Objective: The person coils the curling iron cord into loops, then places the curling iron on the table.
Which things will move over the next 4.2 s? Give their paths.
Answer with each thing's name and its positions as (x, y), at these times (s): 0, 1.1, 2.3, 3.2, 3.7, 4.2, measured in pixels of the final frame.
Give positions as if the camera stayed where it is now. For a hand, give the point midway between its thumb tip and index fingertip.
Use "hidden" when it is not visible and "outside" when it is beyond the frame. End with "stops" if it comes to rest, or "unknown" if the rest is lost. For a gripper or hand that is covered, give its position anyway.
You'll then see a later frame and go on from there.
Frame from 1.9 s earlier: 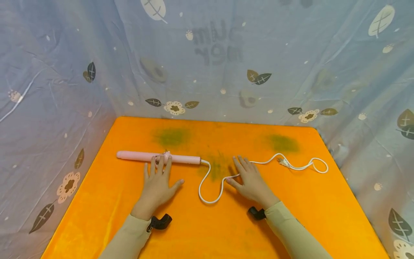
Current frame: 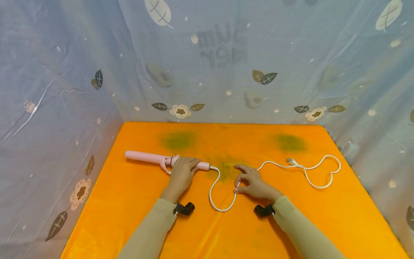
pink curling iron: (169, 161) (169, 162) (181, 170) (182, 172) (183, 167) (184, 172)
white power cord with plug: (270, 163) (272, 167) (282, 177) (280, 180) (283, 181) (292, 190)
left hand: (201, 164) (196, 164) (208, 172) (208, 173) (210, 167) (213, 173)
right hand: (237, 191) (220, 210) (218, 186) (228, 167) (226, 184) (227, 185)

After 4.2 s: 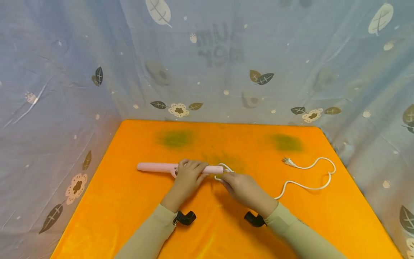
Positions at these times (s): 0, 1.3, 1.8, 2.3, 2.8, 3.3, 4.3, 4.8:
white power cord with plug: (285, 186) (282, 182) (277, 184) (270, 187) (275, 185) (281, 173) (271, 171) (271, 188)
right hand: (222, 182) (234, 158) (228, 176) (223, 189) (223, 183) (226, 170) (226, 177) (224, 193)

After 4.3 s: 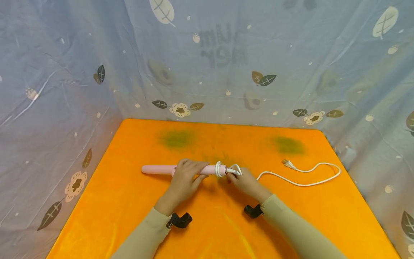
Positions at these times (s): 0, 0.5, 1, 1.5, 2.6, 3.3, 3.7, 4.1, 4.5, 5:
white power cord with plug: (272, 173) (272, 190) (332, 195) (326, 194) (327, 196) (326, 198) (327, 198) (329, 200) (283, 201) (279, 195)
left hand: (210, 171) (210, 170) (211, 177) (212, 180) (214, 182) (213, 182) (211, 178) (211, 174) (212, 172) (213, 177)
right hand: (226, 178) (224, 194) (223, 189) (220, 181) (221, 173) (226, 171) (225, 177) (221, 185) (225, 191) (223, 192)

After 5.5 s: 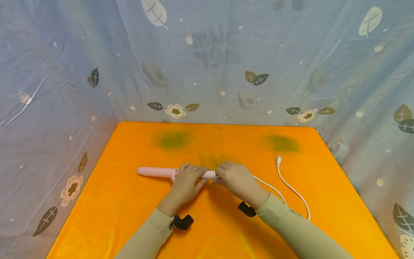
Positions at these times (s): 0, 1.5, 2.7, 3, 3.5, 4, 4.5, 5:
pink curling iron: (181, 174) (181, 176) (173, 167) (172, 168) (172, 169) (172, 171) (175, 174) (177, 179)
white power cord with plug: (268, 185) (219, 179) (210, 173) (210, 179) (219, 170) (219, 168) (213, 172) (214, 177)
left hand: (209, 176) (208, 179) (197, 163) (197, 164) (198, 166) (199, 168) (203, 173) (205, 180)
right hand: (218, 181) (221, 164) (217, 185) (217, 190) (217, 191) (213, 186) (211, 173) (216, 167)

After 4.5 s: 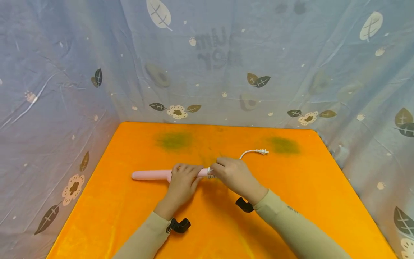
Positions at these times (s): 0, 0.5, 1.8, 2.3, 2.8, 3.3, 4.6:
pink curling iron: (176, 174) (178, 179) (180, 166) (177, 166) (167, 160) (168, 165) (178, 182)
white power cord with plug: (214, 173) (215, 177) (211, 162) (210, 162) (201, 156) (202, 162) (217, 180)
left hand: (204, 174) (206, 181) (202, 165) (200, 161) (188, 150) (192, 156) (208, 183)
right hand: (213, 174) (218, 168) (211, 174) (212, 180) (216, 183) (214, 202) (222, 164)

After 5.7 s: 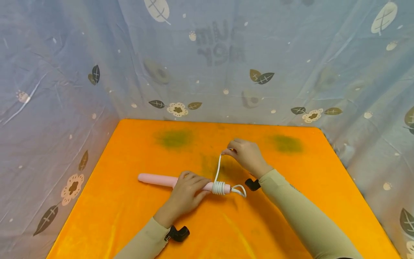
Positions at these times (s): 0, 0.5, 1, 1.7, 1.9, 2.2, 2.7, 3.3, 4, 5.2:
pink curling iron: (184, 183) (186, 180) (184, 174) (184, 172) (185, 174) (183, 177) (182, 177) (183, 178) (186, 179) (180, 170)
white power cord with plug: (219, 186) (218, 182) (216, 171) (219, 172) (219, 174) (219, 180) (215, 180) (220, 181) (219, 182) (211, 164)
left hand: (211, 188) (212, 184) (209, 174) (208, 171) (209, 172) (209, 178) (208, 179) (209, 180) (210, 182) (201, 167)
right hand: (227, 155) (227, 166) (226, 184) (222, 204) (220, 202) (217, 198) (222, 186) (225, 167) (231, 156) (220, 188)

